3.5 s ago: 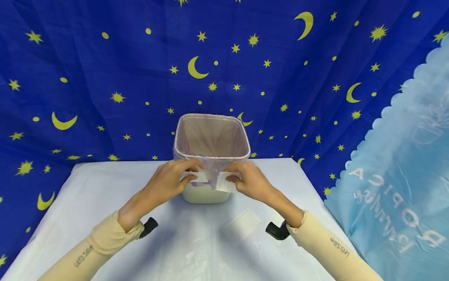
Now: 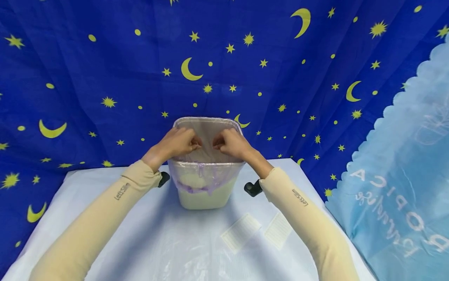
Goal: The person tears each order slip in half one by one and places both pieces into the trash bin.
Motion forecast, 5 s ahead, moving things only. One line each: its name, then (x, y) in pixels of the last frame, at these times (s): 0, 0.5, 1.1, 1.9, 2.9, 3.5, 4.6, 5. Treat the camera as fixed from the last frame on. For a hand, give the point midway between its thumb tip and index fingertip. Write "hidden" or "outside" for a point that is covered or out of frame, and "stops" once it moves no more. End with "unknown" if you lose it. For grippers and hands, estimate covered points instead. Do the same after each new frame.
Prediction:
white paper order slip: (240, 233) (240, 233) (240, 233) (240, 233) (240, 233) (240, 233) (227, 233) (215, 232)
left hand: (198, 148) (200, 155) (215, 190) (229, 216) (229, 227) (228, 232) (219, 229) (207, 227)
right hand: (214, 147) (216, 161) (224, 190) (228, 207) (230, 219) (231, 224) (221, 223) (212, 221)

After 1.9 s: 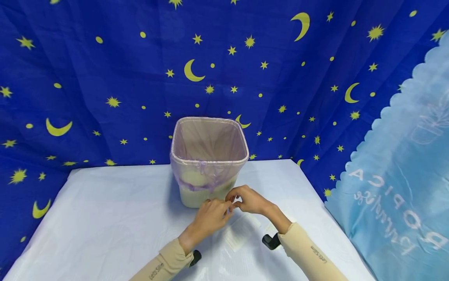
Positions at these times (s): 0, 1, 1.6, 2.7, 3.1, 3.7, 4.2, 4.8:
white paper order slip: (241, 232) (241, 232) (241, 232) (228, 230) (216, 228) (205, 220) (205, 218) (203, 216)
left hand: (230, 214) (229, 225) (228, 230) (220, 227) (208, 225) (200, 211) (198, 209) (195, 213)
right hand: (229, 205) (231, 218) (232, 223) (222, 221) (213, 218) (207, 208) (204, 205) (201, 206)

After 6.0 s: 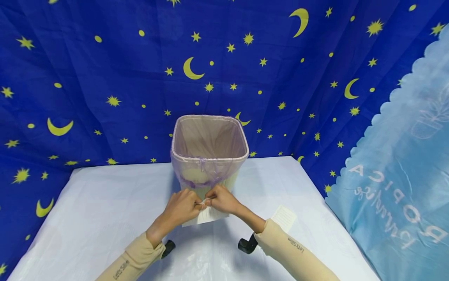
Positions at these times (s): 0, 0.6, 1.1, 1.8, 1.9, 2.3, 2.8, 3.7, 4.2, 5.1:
white paper order slip: (206, 214) (206, 212) (205, 211) (211, 207) (211, 207) (209, 207) (207, 207) (211, 204) (213, 204) (212, 173)
left hand: (197, 208) (198, 210) (200, 212) (203, 207) (203, 207) (202, 208) (201, 209) (205, 206) (204, 208) (195, 171)
right hand: (206, 205) (206, 204) (206, 209) (207, 203) (207, 204) (206, 209) (206, 206) (210, 203) (214, 201) (217, 168)

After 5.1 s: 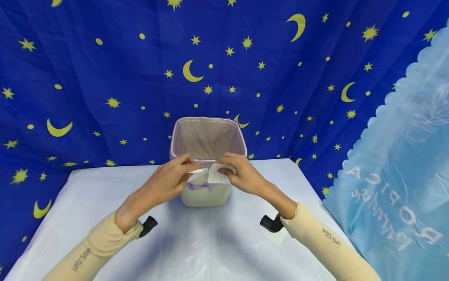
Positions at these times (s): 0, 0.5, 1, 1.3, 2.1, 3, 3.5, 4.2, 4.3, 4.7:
white paper order slip: (210, 174) (210, 149) (208, 141) (206, 145) hidden hidden hidden hidden hidden hidden
left hand: (194, 172) (196, 144) (195, 135) (194, 139) (196, 149) (251, 169) (285, 191) (276, 222) (276, 223) (270, 227)
right hand: (215, 169) (215, 145) (215, 134) (216, 139) (216, 146) (254, 166) (280, 178) (282, 207) (279, 209) (274, 214)

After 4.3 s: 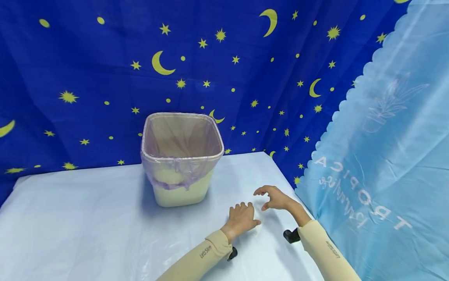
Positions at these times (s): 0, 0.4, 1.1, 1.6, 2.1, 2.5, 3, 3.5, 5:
white paper order slip: (255, 216) (255, 216) (255, 216) (255, 216) (254, 220) (247, 221) (225, 219) (204, 226) (188, 210)
left hand: (253, 216) (248, 220) (245, 223) (244, 224) (243, 222) (238, 221) (216, 216) (191, 221) (170, 201)
right hand: (256, 202) (251, 207) (253, 215) (253, 215) (252, 216) (243, 215) (222, 212) (199, 217) (190, 195)

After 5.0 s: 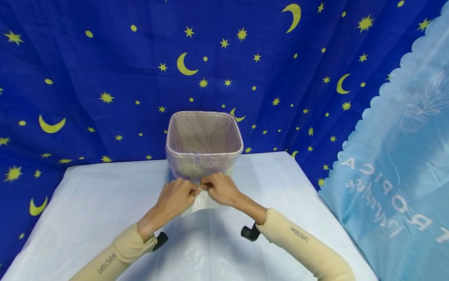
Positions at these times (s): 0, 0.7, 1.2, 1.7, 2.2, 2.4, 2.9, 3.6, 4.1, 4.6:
left hand: (190, 194) (194, 199) (195, 202) (201, 196) (197, 203) (198, 204) (200, 206) (200, 201) stops
right hand: (208, 190) (204, 194) (206, 199) (205, 195) (208, 198) (207, 198) (205, 200) stops

